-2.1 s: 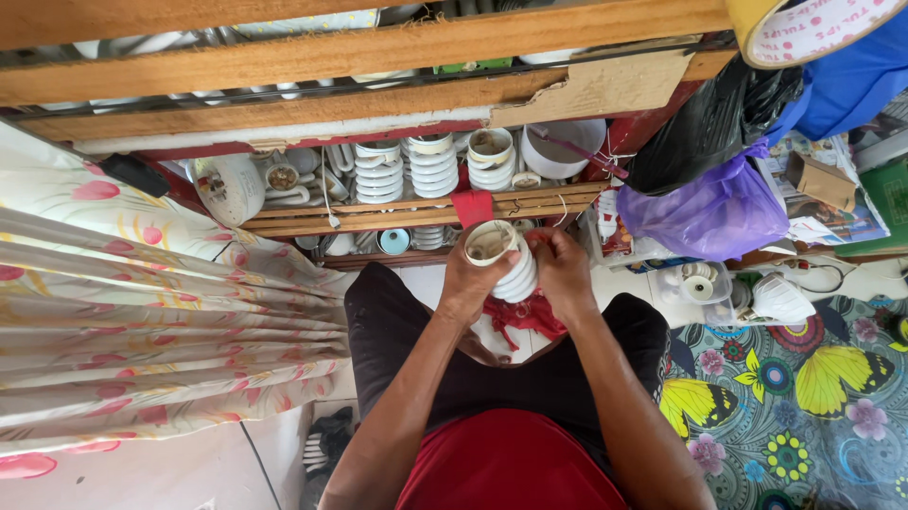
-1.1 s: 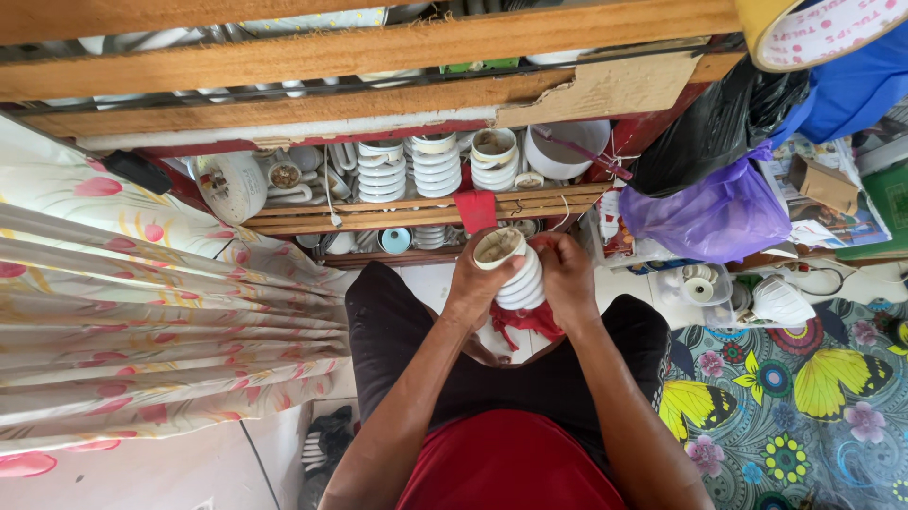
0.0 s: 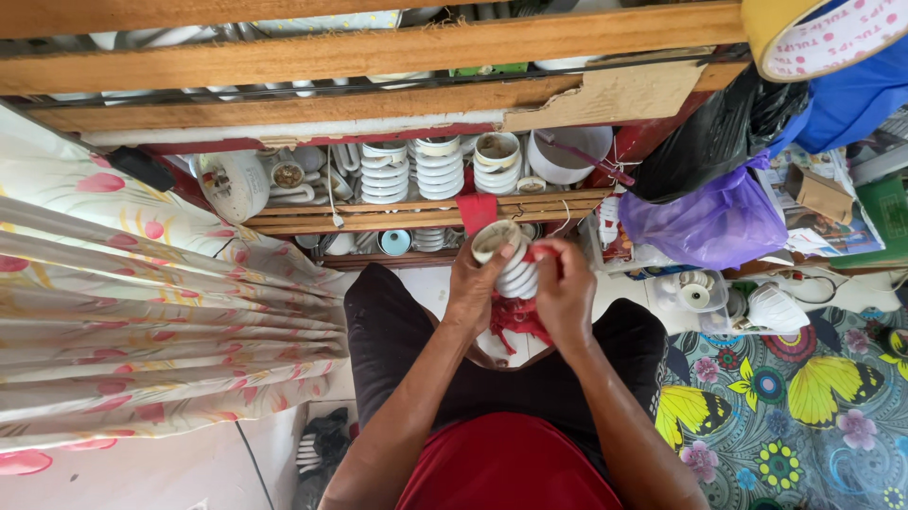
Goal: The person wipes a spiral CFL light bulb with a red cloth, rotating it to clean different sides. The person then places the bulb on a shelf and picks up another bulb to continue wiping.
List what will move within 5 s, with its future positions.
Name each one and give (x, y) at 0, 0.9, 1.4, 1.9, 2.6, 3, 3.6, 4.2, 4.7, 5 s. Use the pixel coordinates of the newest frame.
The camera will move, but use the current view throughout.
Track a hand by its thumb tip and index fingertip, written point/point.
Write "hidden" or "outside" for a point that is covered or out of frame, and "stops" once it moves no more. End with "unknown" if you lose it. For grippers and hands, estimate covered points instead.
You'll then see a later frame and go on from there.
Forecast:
white spiral CFL bulb: (509, 261) (518, 276) (516, 276) (507, 269) (499, 252) (499, 256) (499, 255) (492, 250) (487, 238) (496, 246)
left hand: (520, 243)/(500, 225) (532, 263)/(515, 232) (528, 263)/(514, 231) (522, 260)/(504, 229) (518, 239)/(492, 215) (508, 239)/(493, 220) (512, 239)/(491, 225) (509, 222)/(483, 221) (501, 199)/(469, 210) (505, 214)/(485, 217)
right hand: (544, 254)/(532, 243) (552, 246)/(547, 234) (548, 259)/(537, 246) (533, 252)/(533, 244) (528, 250)/(524, 243) (525, 245)/(524, 237) (527, 237)/(521, 230) (516, 230)/(513, 224) (513, 219)/(507, 214) (520, 213)/(519, 208)

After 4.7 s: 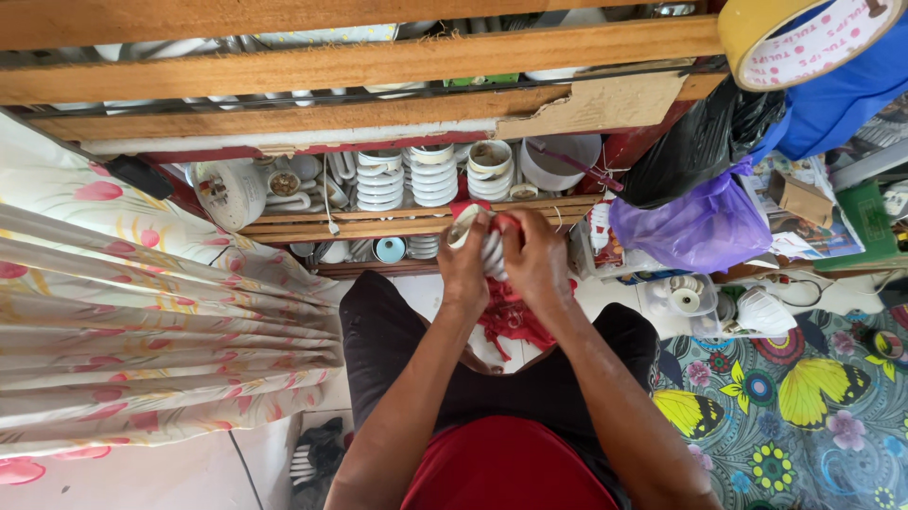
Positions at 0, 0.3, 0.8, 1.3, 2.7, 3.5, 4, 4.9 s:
white spiral CFL bulb: (484, 242) (492, 250) (500, 251) (500, 250) (495, 250) (487, 256) (484, 248) (477, 245)
left hand: (497, 203)/(465, 215) (500, 218)/(481, 221) (500, 225)/(484, 228) (504, 219)/(487, 221) (493, 220)/(481, 230) (496, 223)/(479, 232) (493, 218)/(485, 222) (489, 220)/(473, 225)
right hand: (508, 223)/(503, 218) (516, 217)/(515, 213) (520, 212)/(518, 207) (520, 209)/(518, 205) (514, 216)/(513, 207) (508, 240)/(508, 235) (510, 231)/(505, 225) (494, 254)/(492, 249)

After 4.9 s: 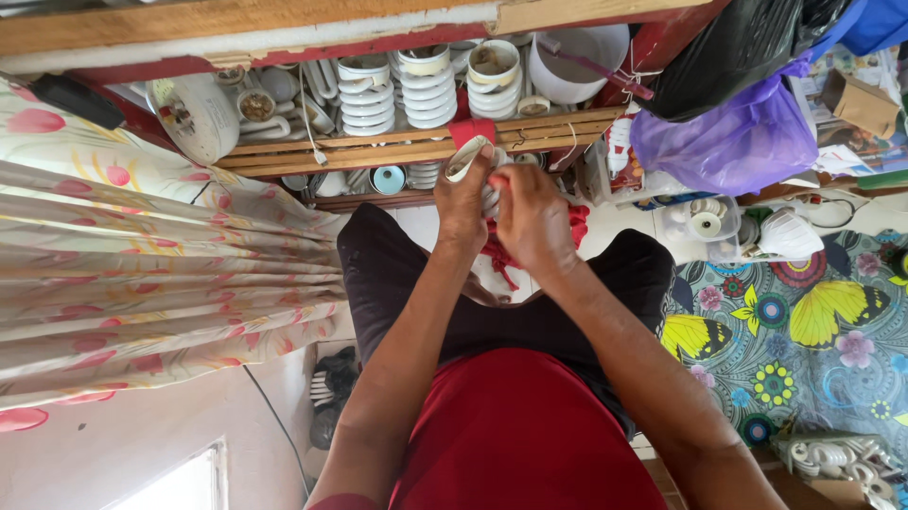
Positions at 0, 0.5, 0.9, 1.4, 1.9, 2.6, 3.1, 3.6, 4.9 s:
white spiral CFL bulb: (480, 173) (480, 179) (476, 176) (486, 192) (493, 195) (480, 176) (497, 189) (481, 172) (479, 174)
red cloth: (505, 246) (506, 250) (504, 252) (513, 246) (524, 248) (515, 245) (531, 245) (515, 245) (509, 242)
left hand: (492, 143)/(474, 150) (495, 151)/(477, 157) (490, 148)/(472, 157) (505, 155)/(485, 162) (507, 158)/(483, 160) (488, 145)/(472, 154) (484, 154)/(489, 161) (497, 145)/(481, 149) (499, 146)/(479, 149)
right hand: (498, 183)/(496, 177) (497, 189)/(496, 180) (491, 190)/(490, 181) (509, 170)/(507, 167) (518, 157)/(520, 152) (492, 187)/(491, 180) (516, 147)/(510, 141) (490, 186)/(491, 184) (499, 173)/(498, 174)

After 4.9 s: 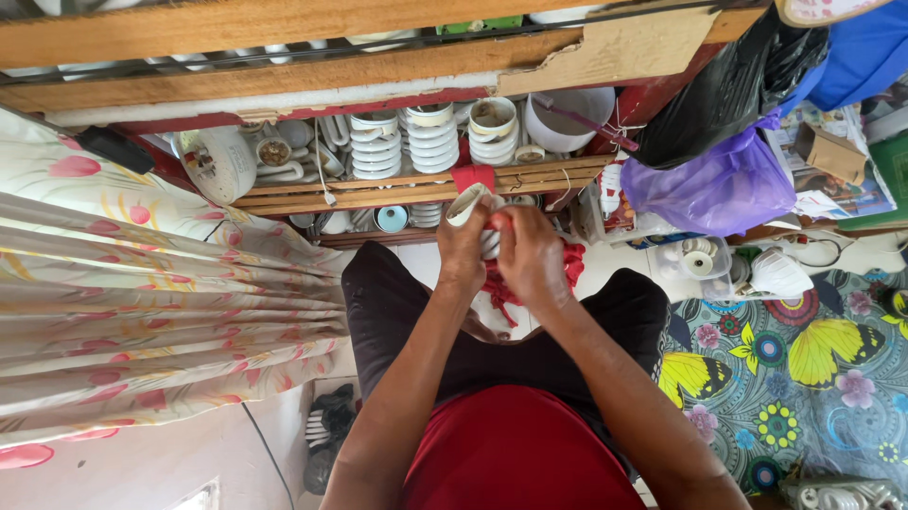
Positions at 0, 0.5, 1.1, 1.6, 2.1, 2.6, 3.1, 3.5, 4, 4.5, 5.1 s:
left hand: (498, 193)/(479, 195) (494, 194)/(476, 197) (494, 190)/(474, 196) (494, 187)/(473, 192) (490, 185)/(470, 187) (492, 213)/(484, 197) (497, 203)/(480, 199) (498, 193)/(477, 194) (502, 196)/(479, 196) (494, 189)/(473, 191) (503, 193)/(481, 195)
right hand: (498, 217)/(497, 218) (500, 209)/(503, 208) (508, 192)/(510, 188) (504, 201)/(508, 202) (491, 218)/(493, 217) (505, 190)/(510, 185) (504, 209)/(508, 208) (502, 210)/(503, 207) (510, 195)/(515, 196) (504, 207)/(503, 207) (505, 212)/(506, 213)

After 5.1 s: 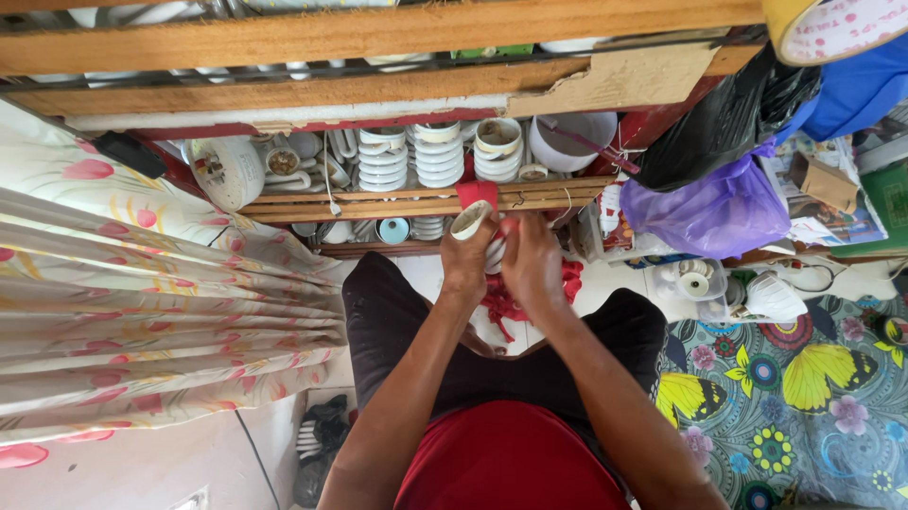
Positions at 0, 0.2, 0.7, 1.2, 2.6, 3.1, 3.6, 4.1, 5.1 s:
white spiral CFL bulb: (484, 237) (483, 227) (479, 223) (480, 229) (489, 236) (485, 226) (480, 217) (477, 219) (492, 223)
left hand: (507, 207)/(486, 208) (501, 198)/(482, 201) (500, 199)/(480, 204) (495, 206)/(478, 211) (503, 205)/(488, 210) (499, 194)/(481, 201) (494, 191)/(477, 195) (492, 193)/(476, 202) (507, 197)/(490, 197)
right hand: (509, 226)/(510, 227) (511, 215)/(509, 214) (493, 236)/(496, 232) (495, 235)/(496, 233) (517, 206)/(520, 198) (515, 213)/(509, 212) (494, 233)/(493, 231) (489, 235)/(488, 230) (520, 190)/(527, 184)

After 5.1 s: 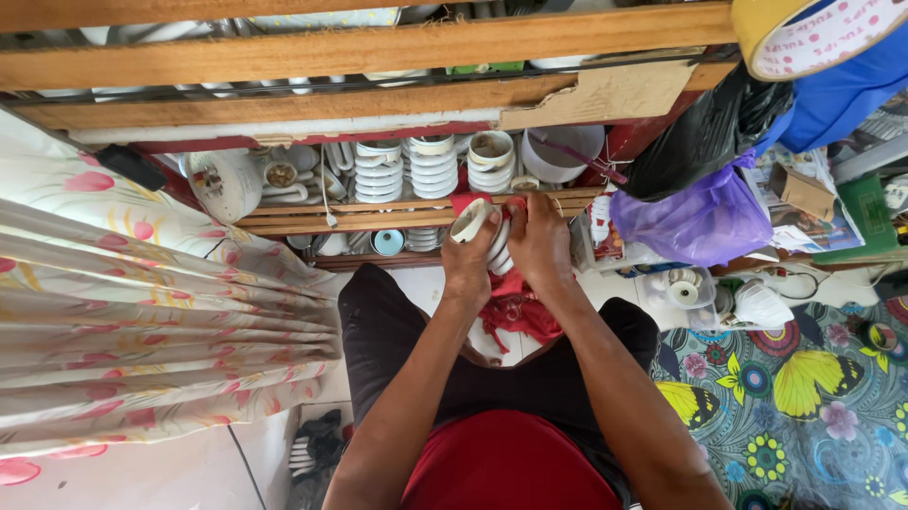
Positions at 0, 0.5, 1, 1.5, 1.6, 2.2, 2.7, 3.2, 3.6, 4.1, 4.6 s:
left hand: (501, 211)/(485, 211) (494, 203)/(475, 207) (497, 208)/(481, 215) (502, 213)/(486, 217) (501, 208)/(482, 218) (491, 210)/(477, 217) (500, 214)/(481, 220) (498, 214)/(476, 221) (500, 218)/(476, 222) (504, 208)/(487, 214) (514, 228)/(500, 220)
right hand: (513, 205)/(520, 199) (499, 235)/(497, 232) (487, 247)/(488, 244) (512, 220)/(515, 216) (511, 218)/(513, 212) (487, 248)/(487, 245) (508, 228)/(510, 222) (505, 226)/(510, 219) (487, 255)/(493, 248) (506, 238)/(512, 232) (513, 235)/(513, 229)

